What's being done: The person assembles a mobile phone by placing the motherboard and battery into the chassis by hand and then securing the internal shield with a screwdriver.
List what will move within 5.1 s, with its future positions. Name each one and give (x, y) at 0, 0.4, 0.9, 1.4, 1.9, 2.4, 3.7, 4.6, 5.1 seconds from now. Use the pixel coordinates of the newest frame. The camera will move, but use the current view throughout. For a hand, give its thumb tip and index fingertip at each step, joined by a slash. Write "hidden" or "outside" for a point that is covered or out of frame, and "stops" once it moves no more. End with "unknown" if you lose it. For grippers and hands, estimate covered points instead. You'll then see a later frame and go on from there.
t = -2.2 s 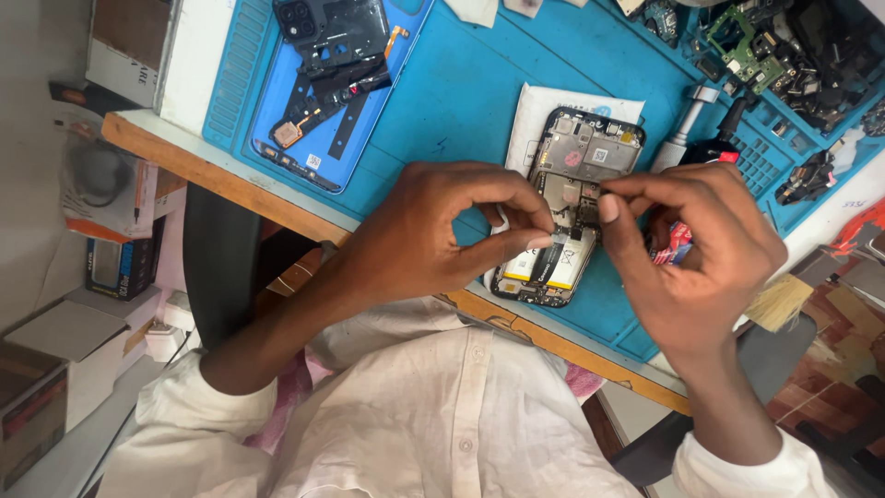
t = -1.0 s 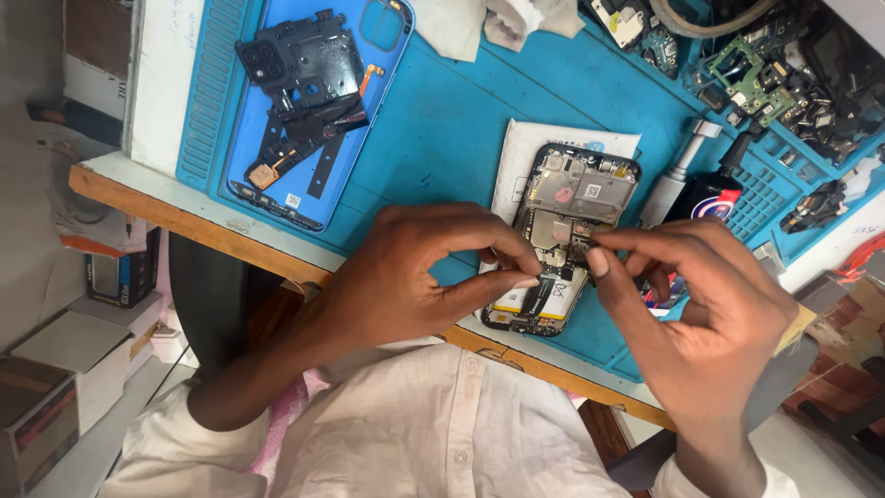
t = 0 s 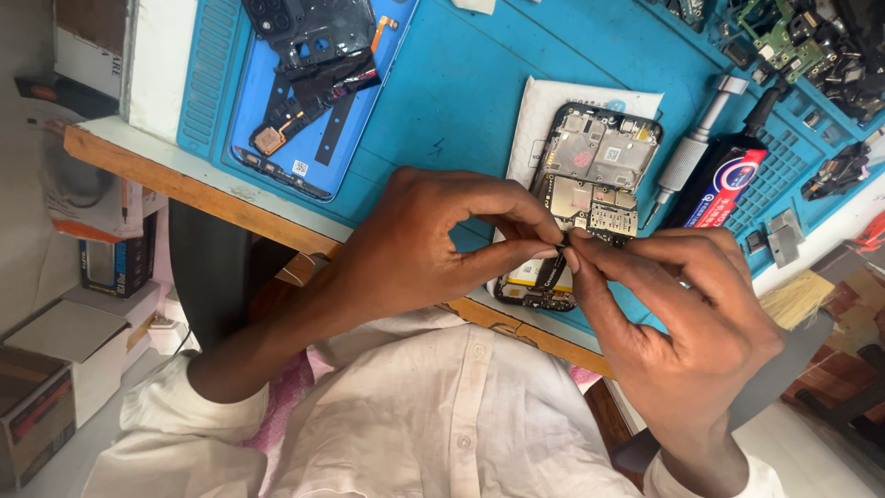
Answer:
right hand: (581, 260)/(593, 231) (600, 252)/(614, 228) (580, 255)/(592, 230) (578, 250)/(589, 235) (579, 246)/(603, 231) (565, 247)/(584, 236) (579, 239)/(598, 232) (574, 238)/(599, 238) (576, 235)/(606, 230)

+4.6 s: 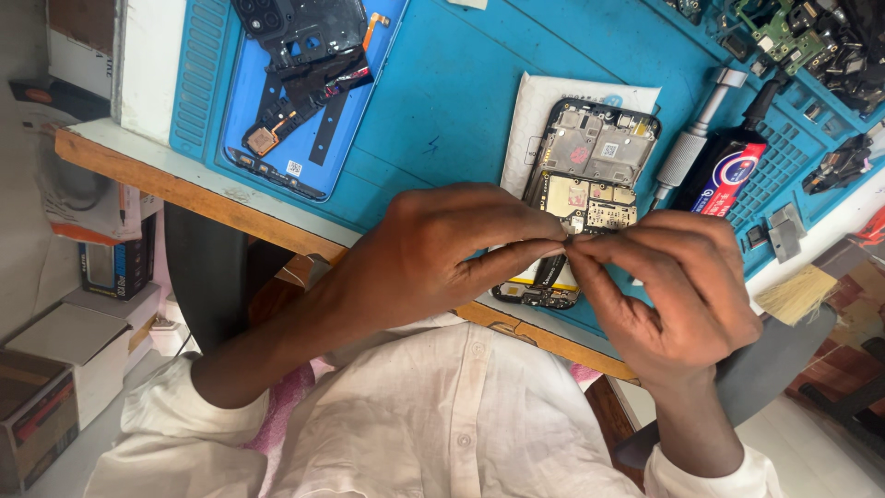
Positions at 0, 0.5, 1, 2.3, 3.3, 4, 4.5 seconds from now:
left hand: (547, 258)/(559, 232) (543, 263)/(561, 232) (545, 265)/(565, 232) (532, 242)/(564, 217) (532, 239)/(560, 215) (530, 234)/(566, 218) (553, 237)/(559, 208)
right hand: (573, 239)/(598, 239) (575, 236)/(605, 231) (584, 236)/(621, 222) (604, 220)/(623, 218) stops

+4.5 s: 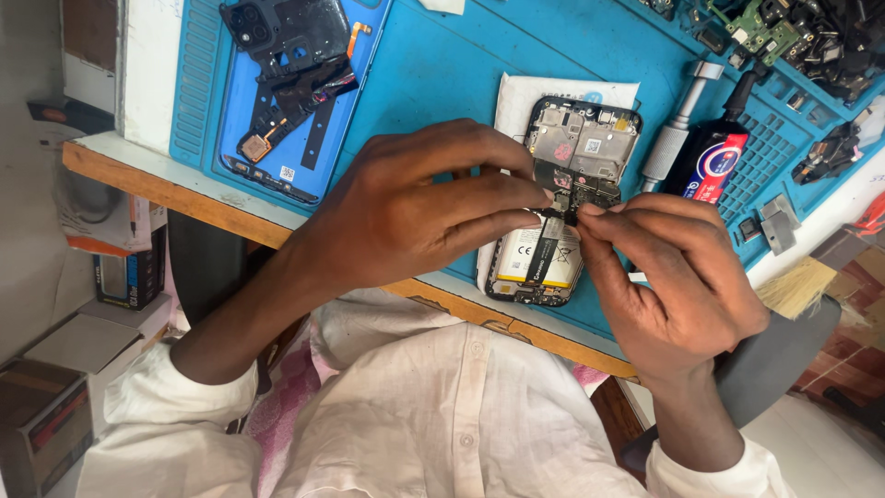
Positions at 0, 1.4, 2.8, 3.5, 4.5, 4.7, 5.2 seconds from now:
phone motherboard with metal shields: (574, 190) (571, 189) (573, 201) (573, 199) (575, 197) (574, 179) (570, 143)
left hand: (532, 228)/(535, 199) (511, 241)/(523, 226) (511, 250)/(531, 229) (520, 246)/(536, 227) (536, 242)/(538, 212) (551, 211)/(558, 165) (548, 162)/(547, 109)
right hand: (582, 213)/(601, 209) (579, 219)/(591, 211) (577, 233)/(580, 225) (574, 229)/(583, 225) (582, 231)/(596, 221) (630, 214)/(648, 198) (619, 154)/(613, 131)

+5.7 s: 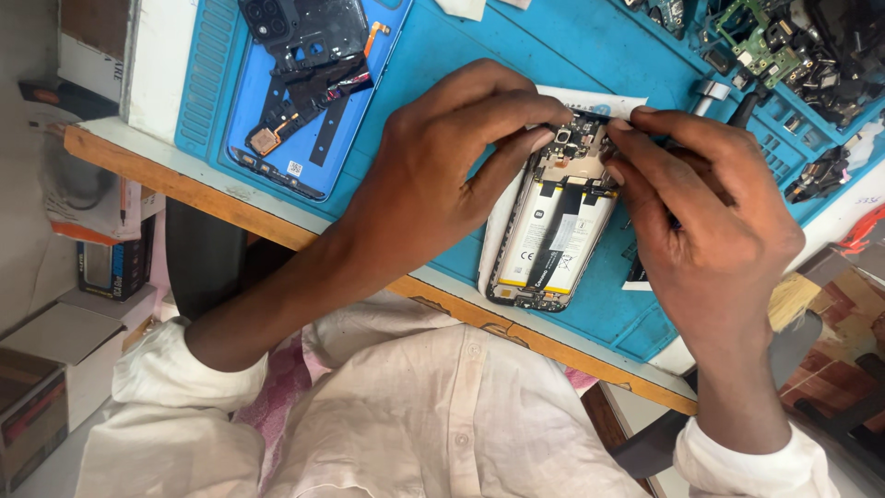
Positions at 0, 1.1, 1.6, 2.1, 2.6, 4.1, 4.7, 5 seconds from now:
phone motherboard with metal shields: (578, 148) (578, 146) (581, 144) (580, 146) (586, 146) (592, 162) (592, 206) (591, 208)
left hand: (543, 138)/(553, 112) (526, 159)/(560, 125) (538, 179)/(552, 109) (523, 186)/(570, 132) (544, 184)/(549, 96) (547, 181)/(564, 140) (529, 210)/(540, 192) (534, 217)/(546, 195)
right hand: (625, 163)/(625, 135) (604, 168)/(609, 140) (598, 172)/(599, 138) (592, 174)/(592, 130) (576, 168)/(604, 109) (633, 186)/(656, 155) (650, 157)/(651, 132) (631, 158)/(613, 140)

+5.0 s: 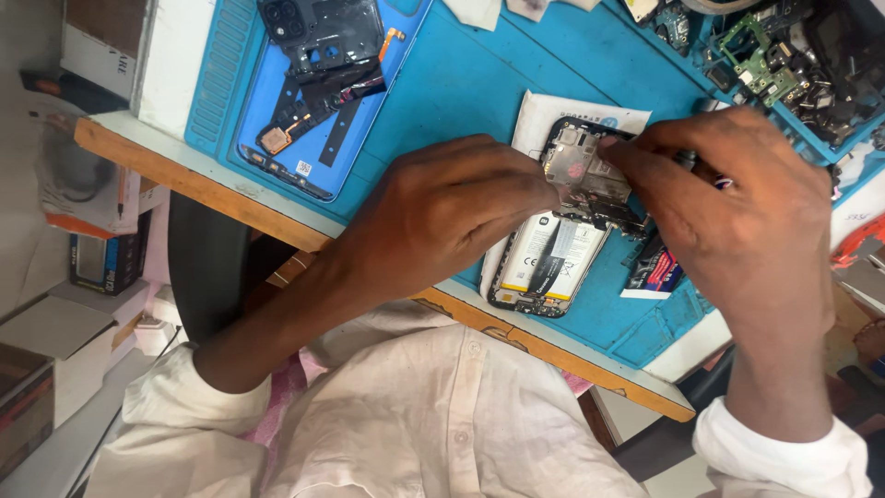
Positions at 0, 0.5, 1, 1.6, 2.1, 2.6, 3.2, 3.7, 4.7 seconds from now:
phone motherboard with metal shields: (596, 206) (578, 207) (574, 210) (574, 207) (573, 206) (575, 205) (576, 208) (580, 208) (601, 202)
left hand: (539, 215)/(551, 194) (524, 239)/(553, 215) (523, 254)/(549, 221) (522, 242)/(552, 218) (529, 238)/(553, 217) (536, 241)/(549, 215) (538, 230)/(552, 207) (538, 229)/(547, 208) (554, 214)/(555, 190)
right hand: (635, 157)/(618, 139) (600, 238)/(603, 199) (596, 255)/(595, 216) (598, 262)/(592, 220) (592, 253)/(586, 223) (589, 255)/(593, 213) (588, 249)/(585, 209) (588, 252)/(589, 207) (621, 214)/(625, 175)

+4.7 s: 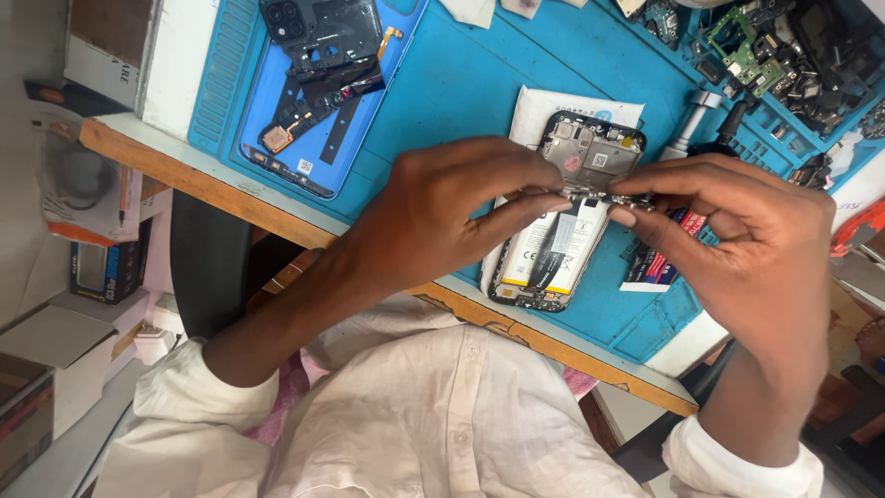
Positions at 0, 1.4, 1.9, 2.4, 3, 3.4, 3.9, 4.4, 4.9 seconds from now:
phone motherboard with metal shields: (603, 196) (594, 155) (595, 185) (594, 154) (589, 150) (589, 148) (585, 148) (580, 147) (588, 182)
open phone chassis with white battery: (566, 213) (566, 213) (566, 213) (566, 213) (566, 213) (566, 213) (566, 213) (558, 212) (585, 239)
left hand: (558, 208)/(558, 184) (548, 194)/(566, 124) (547, 189)/(551, 167) (550, 192)/(565, 123) (549, 180)/(563, 126) (550, 165)/(554, 121) (555, 160)/(549, 135) (555, 158)/(556, 93) (560, 207)/(559, 159)
right hand: (623, 209)/(626, 170) (632, 169)/(660, 138) (637, 204)/(660, 193) (629, 181)/(655, 138) (616, 191)/(635, 138) (612, 188)/(624, 140) (616, 182)/(619, 137) (615, 175)/(620, 144) (623, 173)/(639, 135)

